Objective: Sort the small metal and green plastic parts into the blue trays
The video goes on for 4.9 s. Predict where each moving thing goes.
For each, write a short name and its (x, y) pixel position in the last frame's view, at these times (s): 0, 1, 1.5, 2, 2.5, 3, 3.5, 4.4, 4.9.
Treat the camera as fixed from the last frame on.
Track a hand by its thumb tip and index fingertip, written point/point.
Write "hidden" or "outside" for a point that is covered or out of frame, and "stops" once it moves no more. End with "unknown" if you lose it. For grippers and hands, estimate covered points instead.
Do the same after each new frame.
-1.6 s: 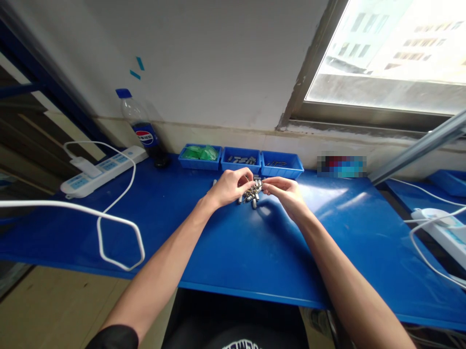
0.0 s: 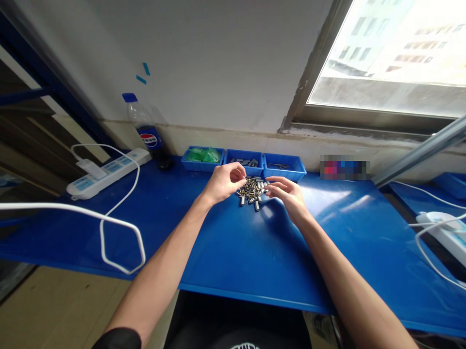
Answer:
small metal screw: (246, 178) (264, 183) hidden hidden hidden hidden hidden hidden hidden
small metal screw: hidden hidden hidden (246, 185) (257, 187) hidden hidden hidden hidden
small metal screw: hidden hidden hidden hidden hidden hidden hidden (245, 183) (258, 187)
left hand: (247, 182)/(246, 178) (250, 183)/(250, 180) (240, 193)/(241, 194) (245, 186)/(245, 186) (252, 191)/(252, 189) (239, 194)/(244, 194) (238, 192)/(245, 192) (243, 191)/(250, 187) (252, 191)/(252, 187)
right hand: (267, 186)/(266, 180) (268, 184)/(267, 181) (273, 182)/(273, 172) (269, 183)/(269, 177) (261, 191)/(259, 188) (272, 183)/(275, 170) (271, 183)/(271, 175) (269, 183)/(268, 177) (261, 191)/(259, 187)

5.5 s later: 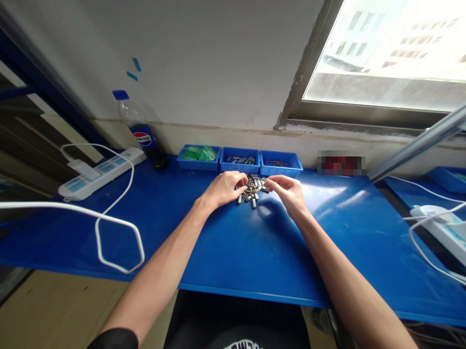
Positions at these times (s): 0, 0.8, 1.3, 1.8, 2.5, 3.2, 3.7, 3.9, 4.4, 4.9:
small metal screw: hidden hidden (240, 181) (245, 180) (255, 185) hidden hidden hidden hidden hidden
left hand: (245, 188)/(246, 187) (237, 190)/(244, 188) (239, 184)/(244, 180) (244, 185)/(247, 177) (252, 187)/(256, 175) (238, 189)/(244, 190) (251, 186)/(254, 178) (250, 187)/(253, 180) (240, 193)/(242, 193) (251, 186)/(249, 183)
right hand: (265, 180)/(265, 181) (268, 180)/(265, 175) (266, 180)/(264, 177) (264, 181)/(262, 180) (259, 188)/(256, 185) (267, 181)/(266, 172) (261, 185)/(258, 181) (262, 184)/(260, 182) (269, 179)/(268, 169) (266, 180)/(263, 176)

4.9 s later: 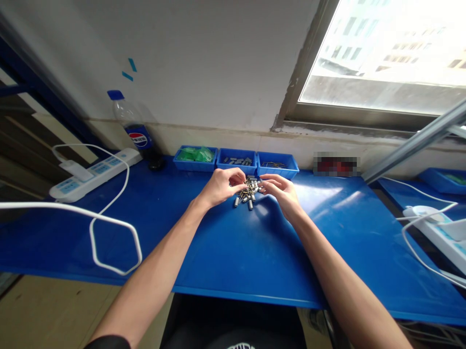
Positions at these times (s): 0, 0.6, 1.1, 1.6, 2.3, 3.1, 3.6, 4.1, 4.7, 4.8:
small metal screw: (246, 183) (258, 183) hidden hidden hidden hidden hidden hidden hidden hidden
small metal screw: hidden hidden hidden (236, 181) (251, 184) hidden hidden hidden hidden hidden
left hand: (248, 187)/(246, 184) (245, 188)/(244, 187) (232, 189)/(238, 188) (232, 187)/(239, 183) (245, 191)/(249, 184) (238, 191)/(243, 186) (240, 192)/(246, 184) (238, 192)/(249, 183) (252, 182)/(250, 179) (252, 183)/(250, 180)
right hand: (263, 182)/(260, 177) (260, 184)/(258, 180) (264, 182)/(263, 171) (263, 183)/(262, 174) (253, 192)/(251, 186) (267, 180)/(267, 170) (265, 181)/(264, 173) (265, 182)/(264, 174) (256, 188)/(253, 182) (256, 188)/(253, 183)

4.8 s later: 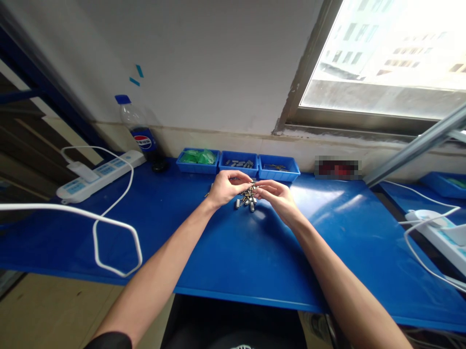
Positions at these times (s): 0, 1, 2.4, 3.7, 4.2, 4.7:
left hand: (254, 185)/(251, 182) (233, 187)/(239, 185) (235, 188)/(236, 185) (239, 187)/(245, 187) (252, 187)/(253, 183) (246, 192)/(250, 187)
right hand: (257, 190)/(255, 185) (264, 184)/(264, 174) (270, 181)/(269, 172) (267, 183)/(264, 180) (259, 189)/(256, 186) (262, 187)/(261, 183)

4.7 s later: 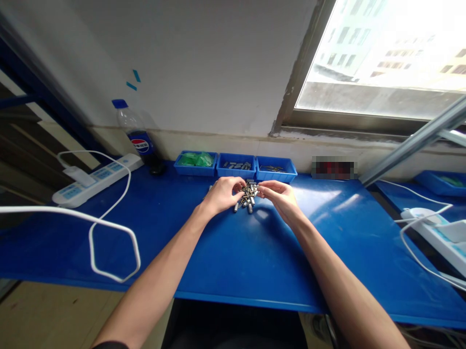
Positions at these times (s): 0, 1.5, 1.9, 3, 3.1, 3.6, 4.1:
small metal screw: hidden (253, 188) (263, 168) hidden hidden hidden hidden
left hand: (244, 194)/(248, 189) (249, 193)/(252, 190) (239, 196)/(240, 193) (235, 192)/(241, 191) stops
right hand: (260, 188)/(259, 185) (257, 192)/(254, 190) (265, 185)/(266, 172) (262, 187)/(261, 178) stops

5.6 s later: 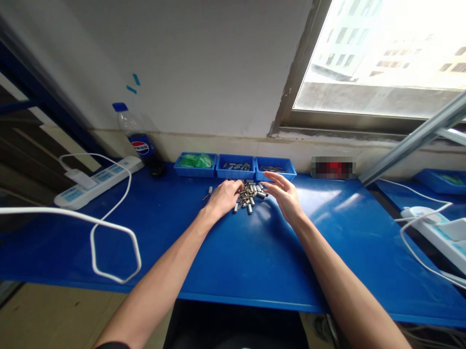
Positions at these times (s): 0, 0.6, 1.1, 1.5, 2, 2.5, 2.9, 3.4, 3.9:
small metal screw: hidden (238, 182) (253, 184) hidden hidden hidden hidden hidden hidden
small metal screw: hidden hidden hidden hidden hidden (237, 186) (253, 184) (263, 175) hidden
left hand: (238, 195)/(243, 192) (239, 182)/(239, 184) (253, 187)/(248, 182) (231, 176)/(232, 177) (213, 198)/(220, 182) (234, 193)/(241, 184) (255, 187)/(250, 183) (241, 189)/(244, 187) (237, 193)/(244, 190)
right hand: (266, 184)/(266, 174) (266, 186)/(263, 178) (257, 190)/(255, 184) (264, 185)/(265, 173) (264, 186)/(263, 174) (263, 186)/(261, 178) (257, 192)/(254, 188) (267, 182)/(266, 175) (267, 183)/(267, 170)

